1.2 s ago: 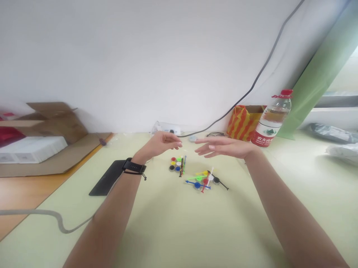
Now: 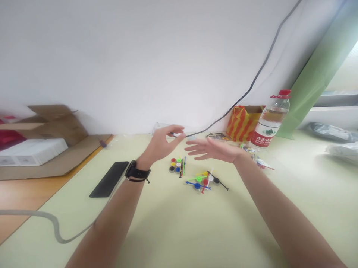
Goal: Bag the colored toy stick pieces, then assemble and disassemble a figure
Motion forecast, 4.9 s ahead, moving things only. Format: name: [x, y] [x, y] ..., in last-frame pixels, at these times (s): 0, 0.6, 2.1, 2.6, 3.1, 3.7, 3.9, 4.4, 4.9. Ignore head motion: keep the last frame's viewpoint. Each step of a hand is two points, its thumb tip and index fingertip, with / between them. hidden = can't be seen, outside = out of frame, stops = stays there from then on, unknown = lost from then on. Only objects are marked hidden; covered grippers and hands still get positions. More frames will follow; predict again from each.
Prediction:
small clear plastic bag: [193, 147] [200, 154] [187, 155] [183, 159] [180, 163] [180, 161] [180, 161] [184, 164] [184, 162]
yellow toy stick: [205, 174] [205, 174] [211, 139] [197, 148] [174, 165] [175, 163] [175, 163] [175, 169] [181, 169]
green toy stick: [199, 179] [199, 179] [199, 179] [199, 179] [199, 179] [198, 165] [205, 151] [206, 145] [198, 152]
left hand: [186, 135]/[186, 129] [199, 163]/[207, 142] [187, 156]/[193, 150] [189, 157]/[197, 150] [189, 159]/[196, 153] [187, 153]/[195, 151] [187, 152]/[194, 151] [194, 161]/[199, 160] [193, 153]/[200, 154]
right hand: [206, 136]/[187, 144] [197, 132]/[185, 143] [217, 138]/[216, 138] [205, 144]/[202, 145] [209, 162]/[207, 163] [204, 169]/[204, 169] [210, 156]/[212, 157] [213, 145]/[208, 148] [205, 152]/[202, 153]

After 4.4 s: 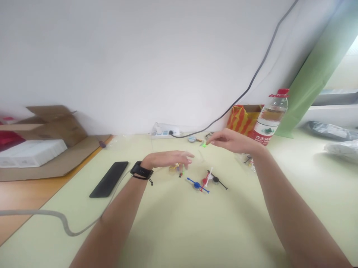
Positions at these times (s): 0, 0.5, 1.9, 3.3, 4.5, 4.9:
small clear plastic bag: [182, 165] [183, 162] [177, 155] [192, 151] [197, 155] [198, 156]
yellow toy stick: [173, 169] [179, 169] [178, 158] [188, 152] hidden hidden
green toy stick: [204, 145] [196, 152] [182, 155] [187, 150] [193, 156] [192, 155]
red toy stick: [205, 180] [205, 180] [205, 180] [224, 147] [207, 140] [208, 141]
left hand: [193, 161]/[197, 160] [192, 153]/[199, 154] [186, 146]/[192, 151] [196, 153]/[194, 150] [200, 162]/[199, 156] [199, 159]/[198, 155]
right hand: [211, 145]/[206, 148] [203, 152]/[200, 152] [211, 144]/[208, 145] [230, 151]/[221, 146] [205, 140]/[207, 143] [211, 143]/[209, 145]

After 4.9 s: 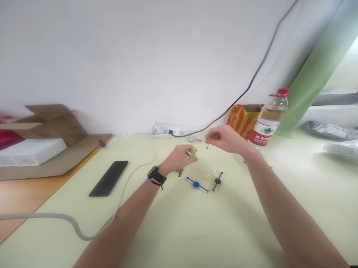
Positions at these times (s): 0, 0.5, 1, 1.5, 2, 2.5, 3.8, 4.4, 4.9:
green toy stick: [192, 154] [188, 151] [188, 150] [187, 149] [187, 150] [187, 150] [188, 151] [190, 155] [190, 154]
red toy stick: [208, 141] [207, 145] [199, 158] [200, 156] [199, 157] [199, 158] [198, 159] [199, 162] [199, 163]
white toy stick: [216, 174] [216, 174] [216, 174] [215, 174] [221, 168] [221, 135] [197, 155] hidden hidden
black toy stick: [218, 181] [218, 181] [218, 181] [218, 181] [218, 181] [218, 181] [218, 181] [217, 180] [208, 157]
left hand: [198, 159]/[198, 154] [195, 155]/[195, 152] [194, 155]/[194, 152] [193, 153]/[193, 150] [193, 154]/[192, 152] [193, 154]/[193, 152] [194, 156]/[194, 153] [197, 161]/[196, 156] [200, 161]/[197, 154]
right hand: [211, 142]/[209, 144] [216, 141]/[211, 141] [220, 145]/[217, 146] [217, 176]/[214, 174] [222, 169]/[220, 164] [219, 134]/[221, 135] [212, 136]/[212, 137] [219, 190]/[216, 181] [209, 161]/[209, 159]

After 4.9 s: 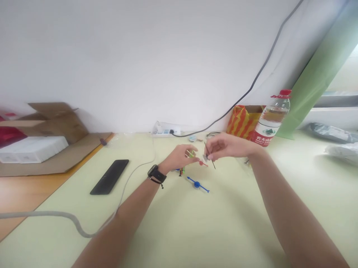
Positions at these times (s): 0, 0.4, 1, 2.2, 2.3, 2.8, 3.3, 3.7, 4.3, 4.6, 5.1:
green toy stick: [192, 154] hidden hidden [192, 161] [191, 160] [191, 160] [191, 159] [192, 159] [194, 159] [193, 162] [190, 157]
black toy stick: [210, 156] [208, 133] [203, 144] [203, 158] [203, 157] [203, 158] [202, 156] [202, 157] [205, 166] [205, 164] [200, 156]
blue toy stick: [197, 184] [197, 184] [197, 184] [202, 189] [201, 190] [203, 140] [201, 138] [203, 137] [201, 149] [201, 152] [196, 149]
left hand: [201, 161]/[198, 153] [203, 152]/[199, 137] [200, 157]/[198, 151] [196, 153]/[197, 155] [196, 154]/[197, 156] [195, 152]/[196, 152] [194, 151]/[196, 154] [193, 152]/[197, 157] [194, 152]/[196, 152] [194, 150]/[196, 154] [192, 148]/[195, 151]
right hand: [211, 161]/[210, 159] [205, 134]/[208, 135] [204, 141]/[204, 144] [197, 188]/[189, 191] [195, 187]/[192, 192] [209, 136]/[207, 140] [208, 134]/[201, 137] [209, 134]/[203, 136] [209, 144]/[202, 147] [205, 148]/[201, 150] [200, 144]/[197, 143]

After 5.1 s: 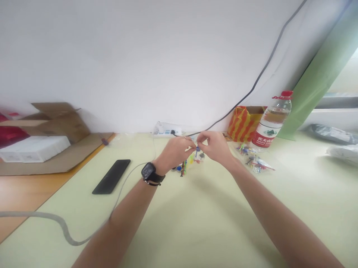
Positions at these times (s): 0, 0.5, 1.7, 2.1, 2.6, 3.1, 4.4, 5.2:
small clear plastic bag: [196, 156] [196, 155] [201, 178] [201, 182] [201, 180] [200, 179] [202, 194] [198, 190]
yellow toy stick: hidden hidden [193, 182] [194, 185] [194, 182] [194, 181] [194, 198] [190, 193]
green toy stick: [192, 157] [193, 158] [192, 175] [195, 178] [196, 177] [197, 176] [201, 192] [196, 188]
red toy stick: [199, 161] [199, 160] [202, 187] hidden hidden hidden [203, 208] [198, 202]
white toy stick: hidden hidden [202, 184] [205, 187] [205, 186] hidden [206, 203] [202, 198]
black toy stick: [202, 156] [202, 155] [209, 181] [209, 180] [209, 179] [208, 178] [214, 199] [207, 192]
blue toy stick: [198, 149] [199, 157] [198, 178] [201, 183] [200, 183] hidden [200, 201] [195, 195]
left hand: [194, 148]/[196, 151] [194, 149]/[196, 153] [208, 189]/[206, 179] [208, 191]/[205, 185] [205, 190]/[207, 178] [205, 189]/[204, 183] [197, 173]/[195, 178] [198, 174]/[197, 184]
right hand: [202, 144]/[198, 143] [200, 145]/[205, 151] [210, 162]/[208, 165] [200, 173]/[199, 172] [199, 176]/[204, 171] [204, 183]/[201, 176] [209, 182]/[208, 181] [208, 170]/[210, 179]

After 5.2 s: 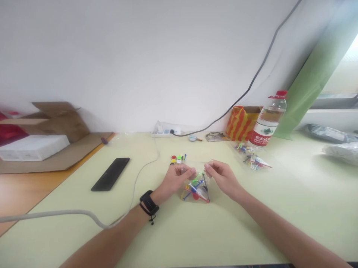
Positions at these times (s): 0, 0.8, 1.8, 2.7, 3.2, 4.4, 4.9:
small clear plastic bag: [196, 185] [197, 186] [199, 187] [198, 182] [196, 181] [198, 187] [199, 196]
yellow toy stick: [188, 188] [188, 190] [190, 191] [190, 185] [189, 182] [191, 187] [192, 195]
green toy stick: [195, 183] [196, 183] [198, 185] [197, 179] [195, 178] [198, 182] [199, 190]
red toy stick: [196, 196] [197, 198] [199, 200] [198, 193] [196, 191] [198, 195] [200, 205]
white toy stick: [200, 192] [201, 193] [203, 194] [201, 188] [200, 185] [202, 191] [204, 199]
black toy stick: [205, 187] [206, 188] [208, 190] [206, 185] [205, 183] [209, 189] [209, 196]
blue toy stick: [193, 190] [194, 192] [196, 193] [195, 186] [194, 184] [196, 189] [197, 197]
left hand: [196, 169]/[195, 179] [187, 163]/[189, 164] [195, 169]/[194, 168] [191, 167]/[191, 166] [190, 166]/[190, 164] [194, 171]/[195, 174] [200, 179]/[199, 182]
right hand: [206, 165]/[208, 175] [209, 165]/[209, 169] [204, 167]/[204, 169] [206, 166]/[205, 166] [207, 166]/[206, 165] [205, 171]/[203, 173] [202, 180]/[207, 185]

